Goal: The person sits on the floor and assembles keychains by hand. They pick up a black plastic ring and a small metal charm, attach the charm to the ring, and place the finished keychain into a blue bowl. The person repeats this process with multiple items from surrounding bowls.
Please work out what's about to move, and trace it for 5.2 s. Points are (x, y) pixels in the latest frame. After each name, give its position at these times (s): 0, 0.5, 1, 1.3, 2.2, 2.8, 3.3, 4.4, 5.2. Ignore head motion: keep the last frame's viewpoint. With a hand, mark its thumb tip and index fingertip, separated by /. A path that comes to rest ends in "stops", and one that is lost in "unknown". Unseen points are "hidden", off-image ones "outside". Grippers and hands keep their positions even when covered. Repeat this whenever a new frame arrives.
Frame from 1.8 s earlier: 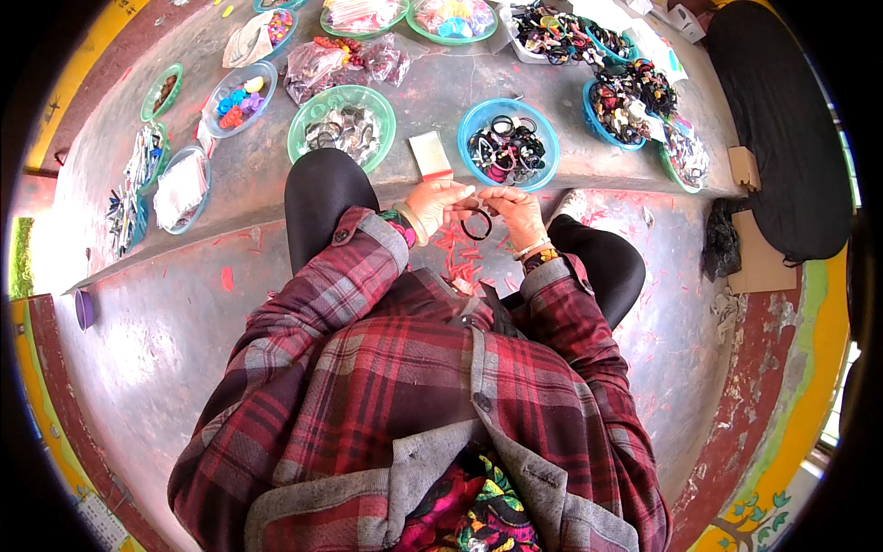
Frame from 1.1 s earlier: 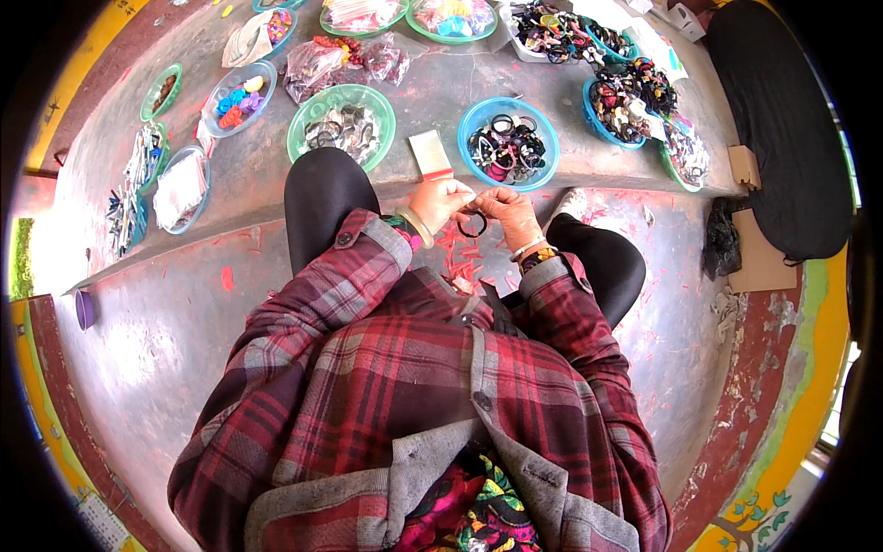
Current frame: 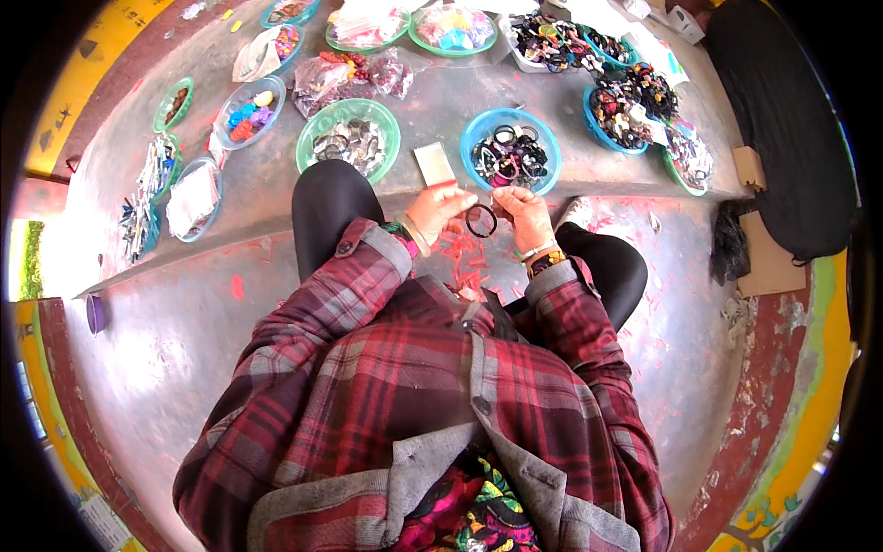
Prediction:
black hair tie in a clear bag: (480, 221) (466, 211) (361, 137) (355, 140) stops
stack of small plastic bags with red strips: (435, 166) (435, 166) (435, 166) (435, 166) (437, 163) (453, 161) (467, 217) (462, 223) (464, 228)
left hand: (468, 195)/(475, 196) (453, 187)/(461, 193) (354, 144)/(360, 145) (433, 200)/(435, 207) (433, 187)/(432, 193) (450, 184)/(451, 186) (464, 208)/(475, 207) (464, 211)/(472, 212) (469, 221)/(474, 213)
right hand: (500, 191)/(496, 198) (507, 186)/(496, 185) (505, 193)/(495, 197) (496, 198)/(488, 203) (481, 211)/(471, 217) (493, 190)/(490, 190) (491, 204)/(485, 206) (478, 214)/(486, 212) (478, 214)/(488, 217)

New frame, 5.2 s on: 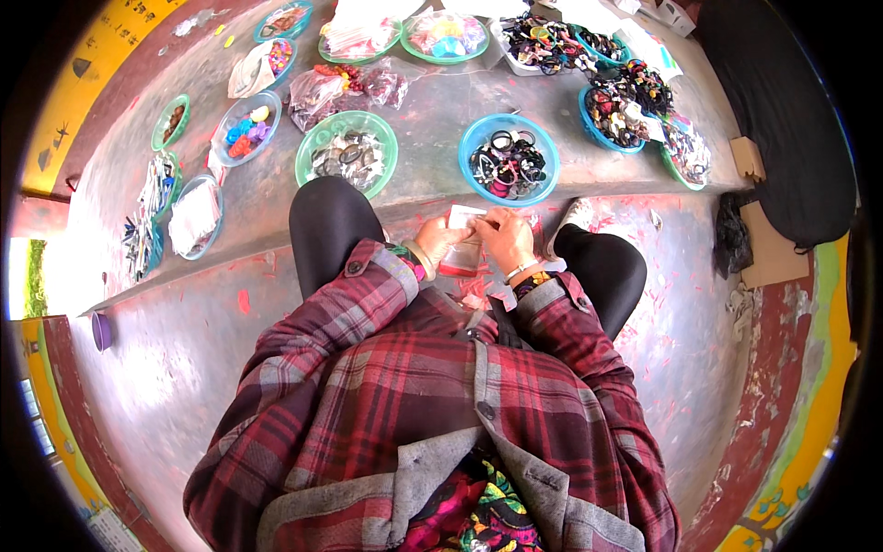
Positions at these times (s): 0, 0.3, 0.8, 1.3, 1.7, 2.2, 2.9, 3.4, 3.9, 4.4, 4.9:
stack of small plastic bags with red strips: (464, 240) (463, 237) (458, 235) (458, 231) (462, 229) (461, 232) (459, 232) (459, 235) (439, 215) (447, 207) (444, 208)
single clear bag with red strip: hidden hidden hidden hidden hidden hidden (475, 232) (485, 231) (493, 223) (464, 245) (456, 246)
left hand: (469, 229)/(474, 221) (469, 227)/(474, 217) (466, 228)/(470, 217) (459, 217)/(466, 211) (458, 213)/(466, 210) (456, 209)/(468, 216) (455, 209)/(463, 212) (456, 214)/(462, 216) (428, 201)/(437, 197) (433, 193)/(447, 188) (437, 191)/(446, 189)
right hand: (478, 222)/(488, 225) (479, 218)/(485, 229) (480, 220)/(485, 229) (480, 224)/(481, 220) (480, 225)/(478, 220) (483, 228)/(477, 217) (492, 210)/(488, 207) (502, 204)/(497, 200) (510, 201)/(507, 199) (469, 256)/(464, 252) (467, 250)/(464, 247)

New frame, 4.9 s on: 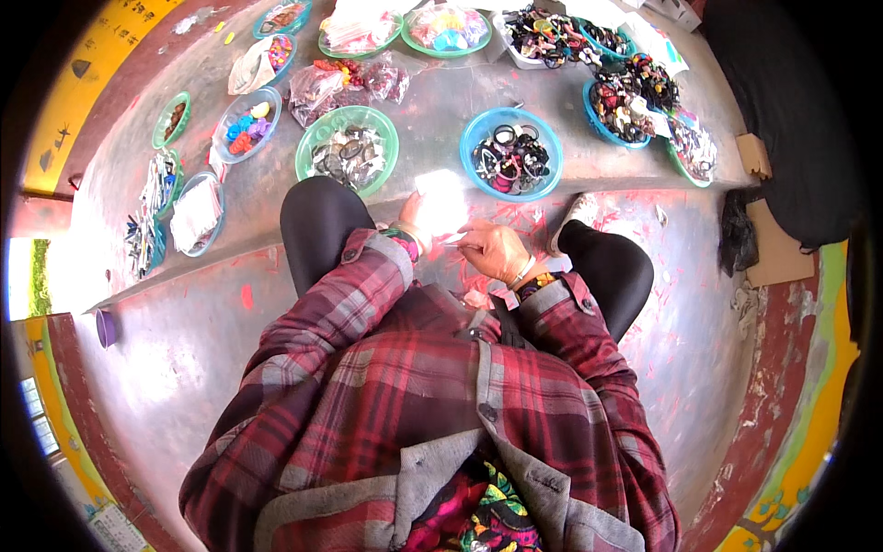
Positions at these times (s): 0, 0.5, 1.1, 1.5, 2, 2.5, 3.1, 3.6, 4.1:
stack of small plastic bags with red strips: (443, 204) (434, 177) (429, 167) stops
single clear bag with red strip: (455, 243) (472, 223) (491, 200) (451, 206) (467, 210) (469, 211) stops
left hand: (437, 187)/(445, 185) (427, 175)/(429, 165) (437, 171)/(446, 175) (439, 188)/(453, 188) (462, 205)/(470, 207) (463, 209)/(468, 210) (463, 211)/(467, 214) stops
right hand: (467, 247)/(464, 244) (467, 251)/(470, 252) (507, 199)/(505, 192) (470, 227)/(462, 212) (480, 220)/(475, 221) (482, 221)/(479, 223) (479, 219)/(479, 225) (479, 222)/(478, 228) (483, 220)/(487, 225)

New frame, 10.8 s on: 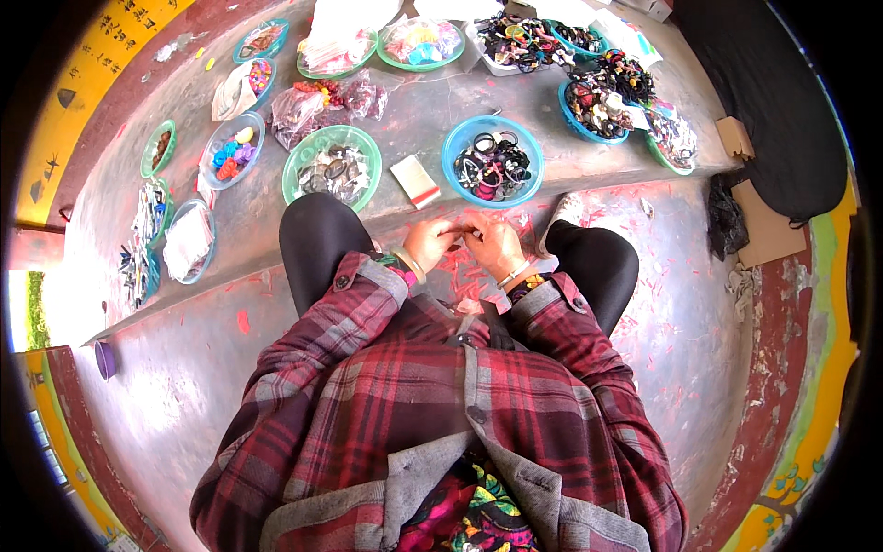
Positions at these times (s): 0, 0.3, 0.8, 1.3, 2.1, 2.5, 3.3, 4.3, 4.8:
single clear bag with red strip: (461, 229) (460, 236) (461, 232) (439, 226) (452, 222) (458, 233) stops
left hand: (458, 235)/(464, 230) (458, 244)/(467, 233) (458, 238)/(465, 228) (444, 218)/(453, 220) (452, 224)/(458, 226) (454, 238)/(461, 238) (453, 230)/(453, 239) stops
right hand: (470, 232)/(467, 225) (468, 242)/(465, 233) (475, 239)/(464, 218) (457, 241)/(439, 201) (496, 163)/(495, 158) (497, 162)/(494, 153) (512, 158)/(518, 154) (470, 209)/(472, 204) (478, 216)/(478, 208)

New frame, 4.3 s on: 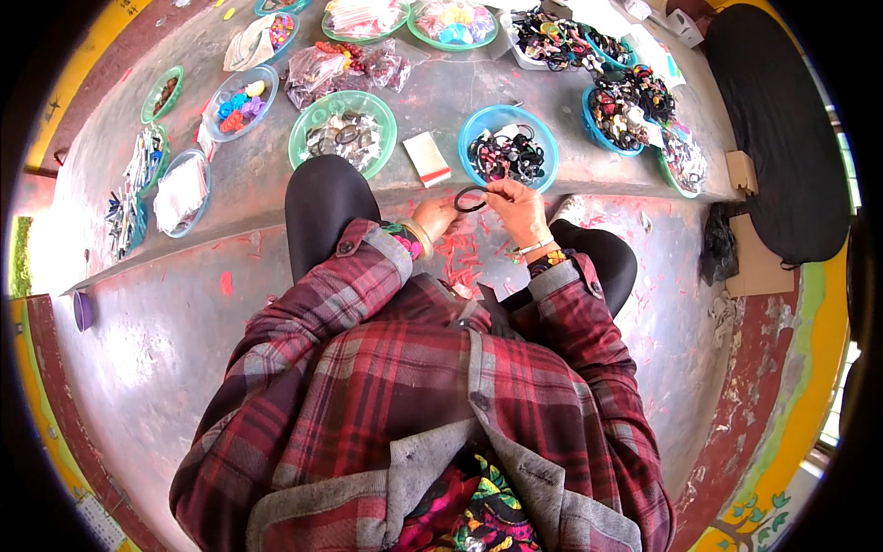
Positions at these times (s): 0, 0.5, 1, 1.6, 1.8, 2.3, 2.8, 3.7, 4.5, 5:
black hair tie: (470, 199) (479, 208) (480, 213) (475, 222) (474, 217) (472, 214) (469, 229) (471, 219) (464, 220) (456, 220)
left hand: (459, 204)/(468, 207) (461, 207)/(470, 211) (461, 209)/(472, 206) (466, 209)/(481, 214) (463, 203)/(477, 204) (460, 196)/(474, 197) (461, 197)/(476, 199) (457, 194)/(466, 195) (454, 190)/(465, 187) (450, 191)/(458, 190)
right hand: (485, 196)/(487, 192) (492, 204)/(492, 197) (496, 204)/(492, 198) (485, 212)/(481, 209) (487, 208)/(475, 200) (496, 202)/(481, 196) (493, 215)/(474, 202) (488, 197)/(484, 200) (474, 223)/(473, 224) (477, 212)/(478, 210)

